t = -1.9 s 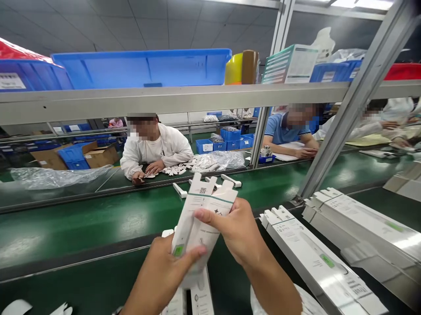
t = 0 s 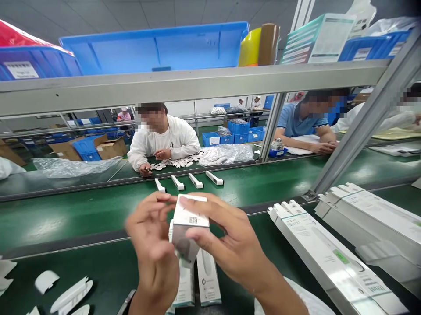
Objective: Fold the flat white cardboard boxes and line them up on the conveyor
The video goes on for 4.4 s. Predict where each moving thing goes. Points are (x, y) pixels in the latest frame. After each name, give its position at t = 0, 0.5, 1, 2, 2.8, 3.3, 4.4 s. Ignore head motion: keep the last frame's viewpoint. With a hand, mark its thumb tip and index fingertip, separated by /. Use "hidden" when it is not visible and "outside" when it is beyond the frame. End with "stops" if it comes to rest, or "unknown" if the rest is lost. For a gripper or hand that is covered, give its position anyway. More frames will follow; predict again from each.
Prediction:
white cardboard thermometer box: (189, 226) (185, 202) (185, 201) (185, 207) (224, 281) stops
white cardboard thermometer box: (329, 255) (329, 255) (329, 255) (329, 255) (329, 255) (327, 248) (243, 241)
left hand: (170, 240)/(161, 203) (187, 220)/(196, 196) (187, 216)/(199, 199) (190, 224)/(200, 199) (179, 301)/(183, 274) (242, 313)/(253, 290) (251, 277)/(225, 202)
right hand: (185, 237)/(180, 201) (192, 214)/(189, 183) (194, 207)/(191, 186) (203, 207)/(190, 191) outside/(236, 280) (314, 246)/(324, 237) (229, 240)/(237, 225)

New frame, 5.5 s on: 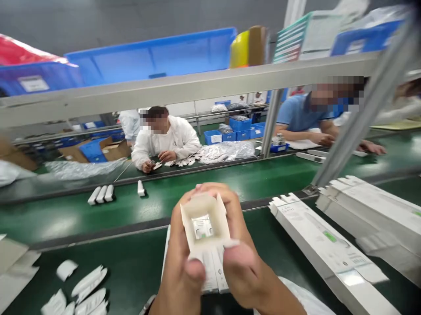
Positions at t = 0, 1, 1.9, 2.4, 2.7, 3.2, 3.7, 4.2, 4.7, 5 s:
white cardboard thermometer box: (206, 227) hidden (171, 206) (179, 203) (180, 207) (260, 244) (239, 274) stops
white cardboard thermometer box: (319, 238) (319, 238) (319, 238) (319, 238) (319, 238) (319, 238) (319, 238) (324, 226) (316, 227) (318, 230)
left hand: (193, 252)/(195, 198) (198, 287)/(208, 240) (178, 220)/(191, 205) (185, 217)/(196, 202) (184, 217)/(196, 201) (188, 275)/(189, 243) (175, 279)/(179, 267) (182, 247)/(198, 244) (178, 232)/(190, 234) (192, 232)/(199, 231)
right hand: (221, 243)/(202, 195) (204, 258)/(186, 240) (187, 222)/(182, 187) (193, 208)/(184, 193) (197, 210)/(186, 188) (261, 266)/(274, 249) (314, 233)/(331, 214) (317, 225)/(336, 204) (310, 222)/(311, 213) (313, 223)/(316, 212)

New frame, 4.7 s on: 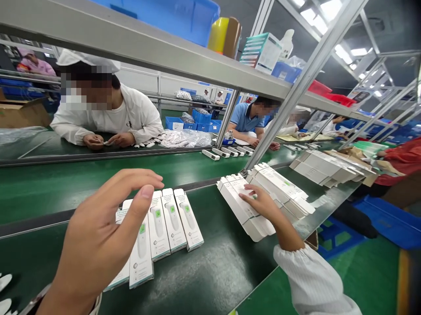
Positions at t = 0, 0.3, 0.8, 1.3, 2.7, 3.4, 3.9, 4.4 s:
white cardboard thermometer box: (243, 194) (244, 196) (251, 192) (220, 240) (195, 180) (169, 185) (156, 187) (140, 191)
left hand: (147, 188)/(160, 191) (162, 189)/(166, 191) (167, 193)/(170, 199) (215, 218)/(200, 193) (174, 229)/(175, 181) (177, 197)/(173, 172) unknown
right hand: (240, 193)/(242, 188) (242, 194)/(244, 187) (245, 191)/(247, 183) (212, 249)/(205, 211) (198, 189)/(186, 146) (171, 209)/(173, 161) unknown

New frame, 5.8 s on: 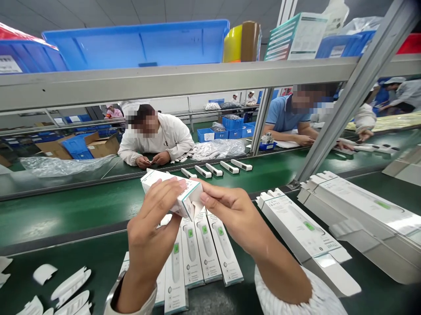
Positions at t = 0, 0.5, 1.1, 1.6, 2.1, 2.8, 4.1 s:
white cardboard thermometer box: (172, 192) (192, 200) (194, 201) (195, 211) (196, 221) (191, 204) (184, 194)
left hand: (181, 204)/(191, 189) (204, 212)/(190, 184) (202, 213)/(195, 185) (204, 222)/(203, 195) (206, 234)/(209, 207) (195, 214)/(185, 190) (195, 211)/(186, 193)
right hand: (193, 192)/(180, 180) (199, 184)/(186, 174) (200, 184)/(189, 173) (199, 198)/(190, 185) (205, 207)/(195, 207) (195, 207)/(184, 173) (198, 201)/(190, 177)

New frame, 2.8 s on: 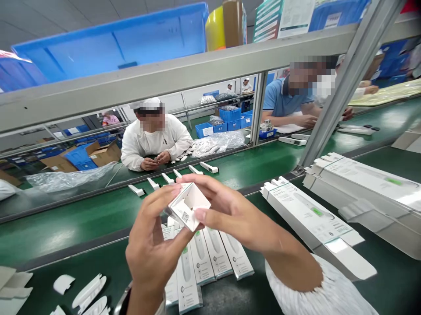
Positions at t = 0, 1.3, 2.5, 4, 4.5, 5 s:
white cardboard thermometer box: (188, 207) (179, 198) (206, 224) (196, 220) (188, 225) (199, 238)
left hand: (194, 216)/(179, 193) (195, 212)/(179, 197) (218, 239)/(209, 203) (218, 225)/(222, 211) (207, 217)/(199, 206) (224, 244)/(197, 208)
right hand: (191, 210)/(178, 175) (193, 204)/(184, 179) (223, 245)/(220, 236) (216, 263)/(237, 255) (209, 277)/(236, 269) (203, 241)/(200, 212)

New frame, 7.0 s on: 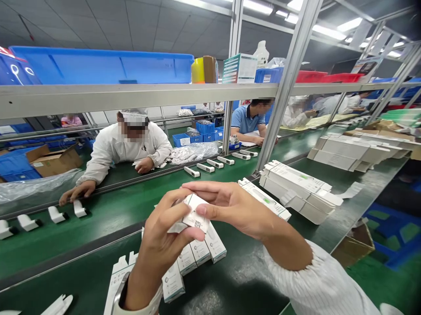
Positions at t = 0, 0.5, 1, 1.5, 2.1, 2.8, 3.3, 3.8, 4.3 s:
white cardboard thermometer box: (189, 214) (186, 216) (185, 213) (190, 211) (190, 217) (190, 213) (221, 220) (221, 227) (221, 227)
left hand: (206, 237)/(194, 208) (211, 241)/(196, 209) (165, 219)/(179, 200) (208, 241)/(190, 195) (216, 232)/(202, 204) (203, 231)/(191, 195) (160, 262)/(155, 237) (173, 282)/(173, 256) (162, 297)/(160, 268)
right hand: (194, 211)/(181, 184) (192, 207)/(184, 187) (193, 226)/(184, 189) (198, 227)/(194, 193) (207, 213)/(203, 212) (194, 228)/(186, 198) (232, 240)/(237, 217) (248, 214)/(246, 201) (258, 196)/(270, 180)

